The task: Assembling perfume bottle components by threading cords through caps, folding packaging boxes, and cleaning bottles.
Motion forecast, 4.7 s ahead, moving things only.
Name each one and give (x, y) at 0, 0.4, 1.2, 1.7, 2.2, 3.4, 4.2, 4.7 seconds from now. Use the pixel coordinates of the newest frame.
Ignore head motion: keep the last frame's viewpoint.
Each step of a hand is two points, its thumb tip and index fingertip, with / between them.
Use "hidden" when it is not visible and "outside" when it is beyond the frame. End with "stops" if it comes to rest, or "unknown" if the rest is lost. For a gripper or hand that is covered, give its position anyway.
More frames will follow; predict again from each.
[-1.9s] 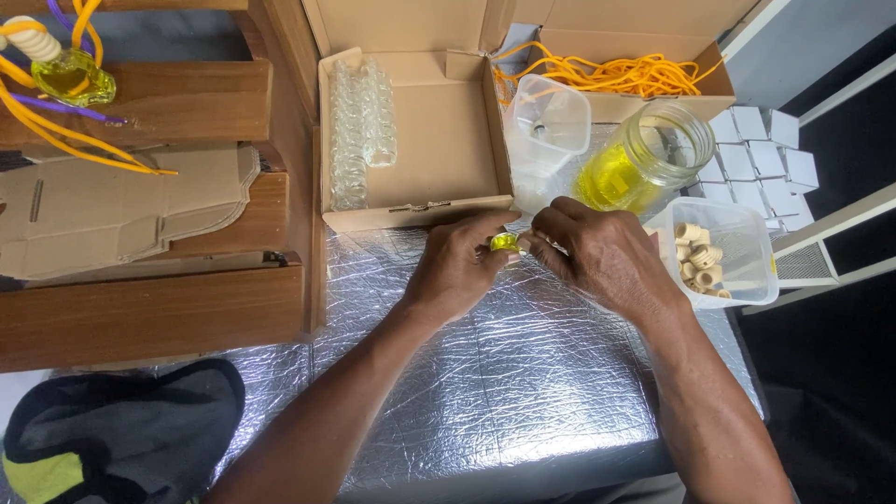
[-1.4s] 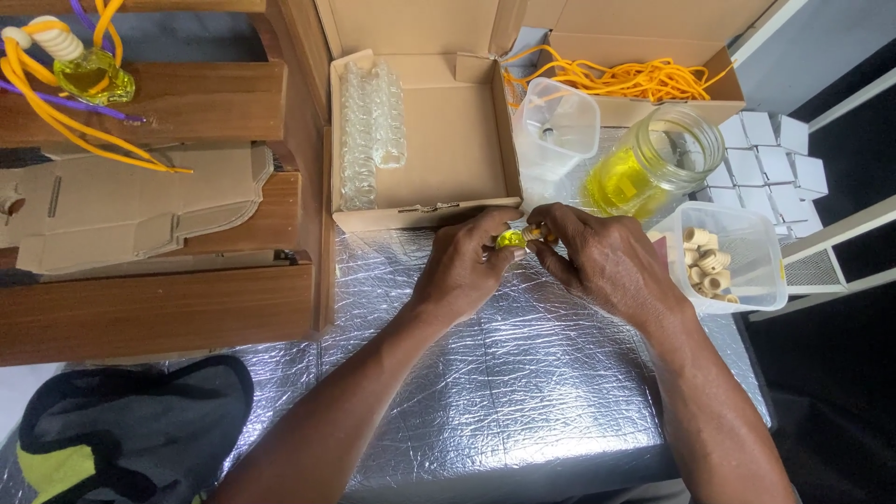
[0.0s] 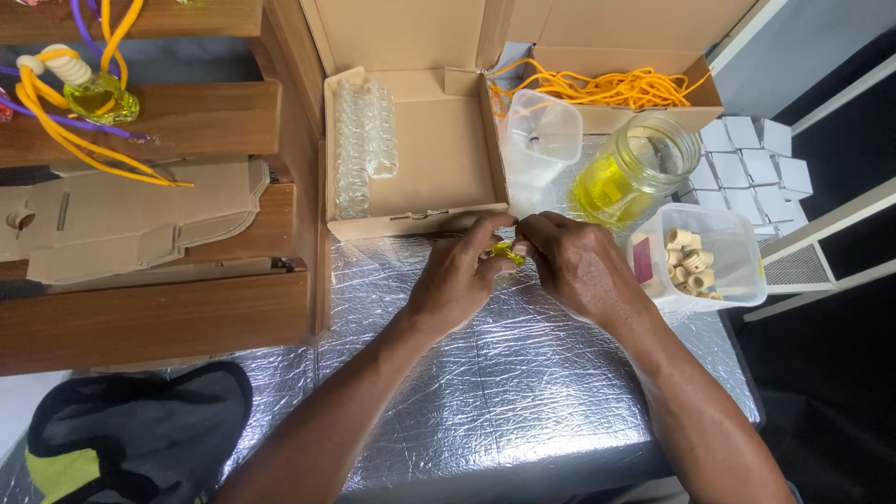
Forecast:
small yellow perfume bottle with wooden cap and orange cord: (507, 252) (497, 226) (507, 235) (483, 248) (483, 250) (477, 259) stops
gray and lime cleaning cloth: (137, 437) (137, 437) (137, 437) (137, 437) (137, 437) (178, 468) (110, 487) (113, 490)
stack of flat cardboard box blanks: (189, 272) (189, 272) (189, 272) (189, 272) (189, 272) (189, 272) (199, 301) (210, 292)
left hand: (505, 262)/(511, 219) (501, 235)/(505, 205) (507, 241)/(516, 215) (478, 263)/(488, 242) (404, 248)/(426, 243) (175, 427)/(173, 416) (84, 379)/(85, 366) (122, 363)/(129, 353)
right hand: (522, 242)/(525, 250) (552, 208)/(547, 207) (529, 232)/(533, 192) (530, 217)/(524, 213) (537, 227)/(533, 225) (290, 416)/(255, 419) (220, 416)/(265, 321) (222, 398)/(265, 316)

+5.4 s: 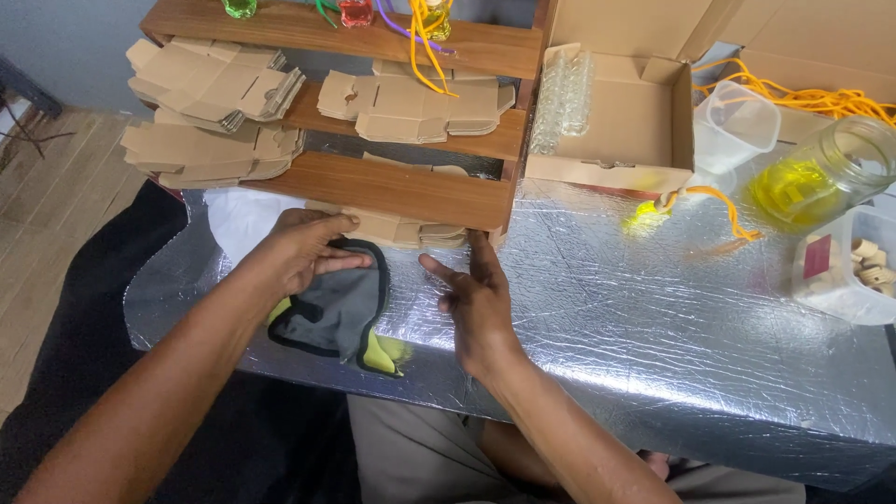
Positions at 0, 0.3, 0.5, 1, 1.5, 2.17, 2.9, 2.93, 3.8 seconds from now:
gray and lime cleaning cloth: (336, 308) (331, 325) (327, 336) (319, 346) (326, 358) (296, 290) stops
stack of flat cardboard box blanks: (399, 217) (390, 238) (388, 251) (378, 260) (367, 272) (412, 200) stops
left hand: (365, 221)/(350, 221) (350, 245)/(343, 242) (341, 260)/(333, 255) (328, 269)/(317, 269) (310, 290)/(316, 272) (327, 194)/(343, 207) (422, 237)/(400, 190) (423, 239)/(399, 190) (389, 222)/(392, 196)
right hand: (452, 278)/(476, 229) (454, 311)/(466, 260) (463, 324)/(478, 267) (404, 309)/(393, 288) (389, 343)/(378, 321) (449, 245)/(446, 235) (463, 239)/(449, 201) (468, 240)/(452, 200) (473, 241)/(447, 191)

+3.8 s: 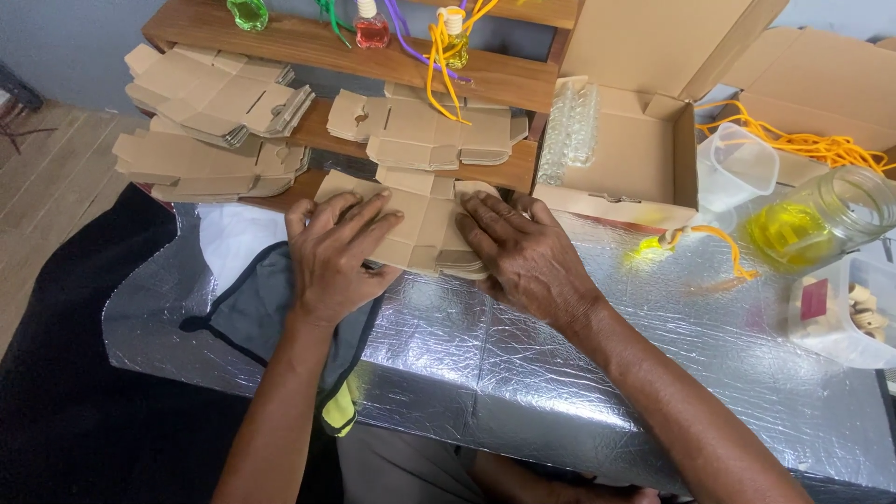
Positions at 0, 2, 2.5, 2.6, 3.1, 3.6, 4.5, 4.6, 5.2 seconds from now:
small folding cardboard box: hidden hidden (429, 212) (441, 215) (629, 324) (630, 327) (626, 330) (627, 329) (642, 338)
right hand: (480, 270)/(457, 220) (419, 256)/(422, 232) (431, 233)/(432, 228) (449, 251)/(453, 249) (641, 384)/(621, 362) (616, 375)/(629, 296) (608, 397)/(620, 292) (624, 409)/(640, 300) (640, 454)/(689, 348)

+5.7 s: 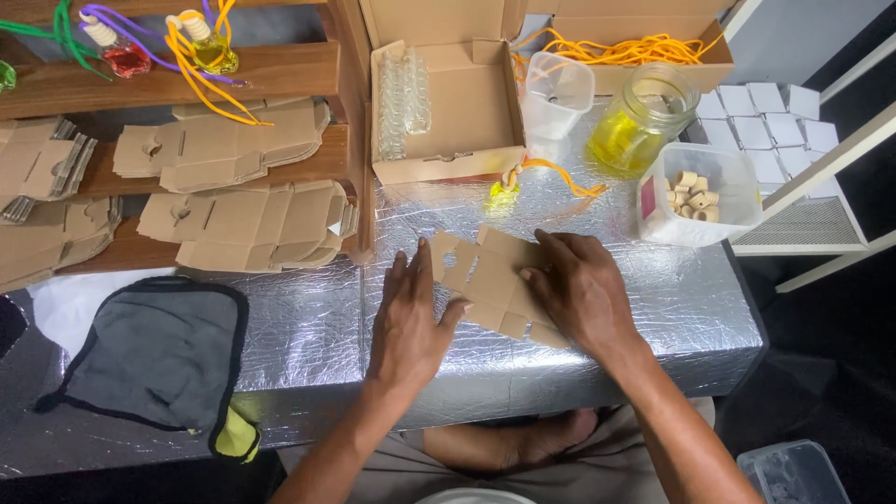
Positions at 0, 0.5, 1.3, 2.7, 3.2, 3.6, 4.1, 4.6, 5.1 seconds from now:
small folding cardboard box: (511, 286) (506, 261) (491, 283) (494, 310) (496, 314) (500, 314) (499, 315) (493, 307) (486, 296)
left hand: (468, 300)/(421, 239) (448, 257)/(412, 224) (465, 259)/(447, 222) (472, 266)/(473, 244) (474, 268)/(478, 248) (472, 268)/(475, 255) (470, 266)/(474, 253) (464, 267)/(465, 258) (471, 269)/(466, 240)
right hand: (530, 273)/(536, 235) (535, 255)/(549, 232) (516, 269)/(513, 238) (514, 257)/(503, 243) (514, 258)/(503, 250) (527, 257)/(520, 238) (527, 256)/(521, 244) (483, 299)/(510, 236) (490, 327)/(459, 231)

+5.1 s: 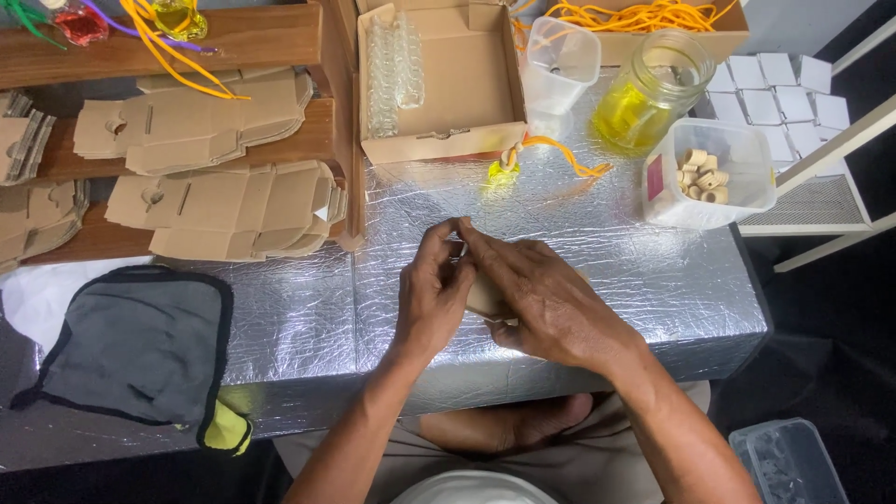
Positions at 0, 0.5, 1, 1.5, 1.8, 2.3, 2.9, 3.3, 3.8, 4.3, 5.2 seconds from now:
small yellow perfume bottle with wooden cap and orange cord: (503, 171) (503, 171) (503, 171) (503, 171) (503, 171) (512, 146) (451, 279) (447, 270) stops
small folding cardboard box: (486, 287) (487, 252) (480, 249) (482, 252) (494, 254) (492, 254) (494, 255) (479, 255) (479, 251) (478, 252) (481, 262)
left hand: (470, 258)/(464, 227) (435, 245)/(438, 233) (434, 247)/(434, 231) (439, 248)/(441, 234) (433, 255)/(438, 236) (437, 246)/(442, 233) (427, 244)/(446, 231) (455, 242)/(442, 230) (446, 242)/(439, 231) (463, 251)/(439, 230) (475, 263)/(450, 237)
right hand: (490, 320)/(458, 219) (489, 287)/(491, 229) (473, 289)/(485, 225) (461, 317)/(470, 219) (526, 181)/(513, 148) (527, 153)/(516, 132) (456, 262)/(438, 255) (515, 244)/(501, 231) (492, 260)/(490, 261) (504, 286)/(503, 278) (494, 257)/(478, 241)

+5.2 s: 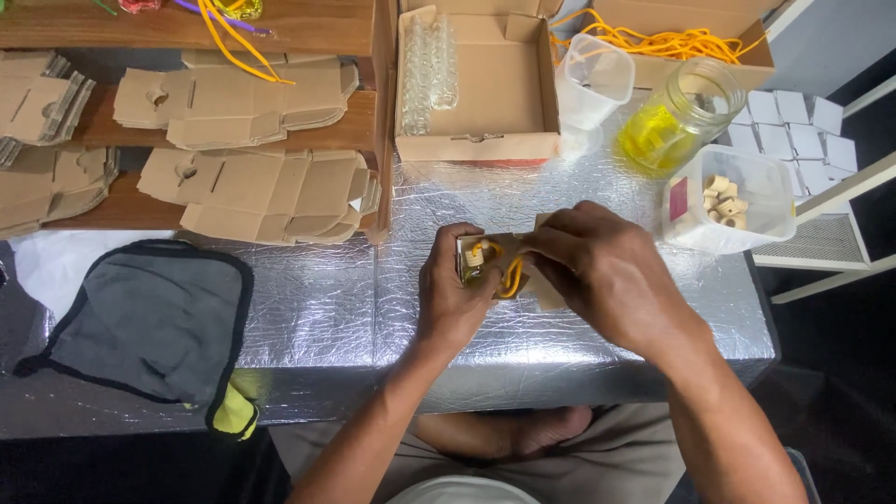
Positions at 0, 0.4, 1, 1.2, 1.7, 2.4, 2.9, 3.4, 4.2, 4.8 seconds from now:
left hand: (501, 265)/(479, 237) (475, 243)/(479, 233) (478, 244)/(469, 231) (483, 246)/(472, 233) (493, 251)/(473, 231) (499, 267)/(485, 239) (496, 258)/(480, 236) (479, 244)/(475, 234) (479, 243)/(473, 234) (487, 243)/(478, 230)
right hand: (529, 260)/(514, 243) (499, 257)/(496, 251) (541, 266)/(536, 237) (526, 277)/(520, 244) (512, 263)/(508, 257) (491, 257)/(477, 238) (498, 255)/(512, 258) (541, 266)/(532, 253) (519, 320)/(539, 205) (515, 315)/(525, 215)

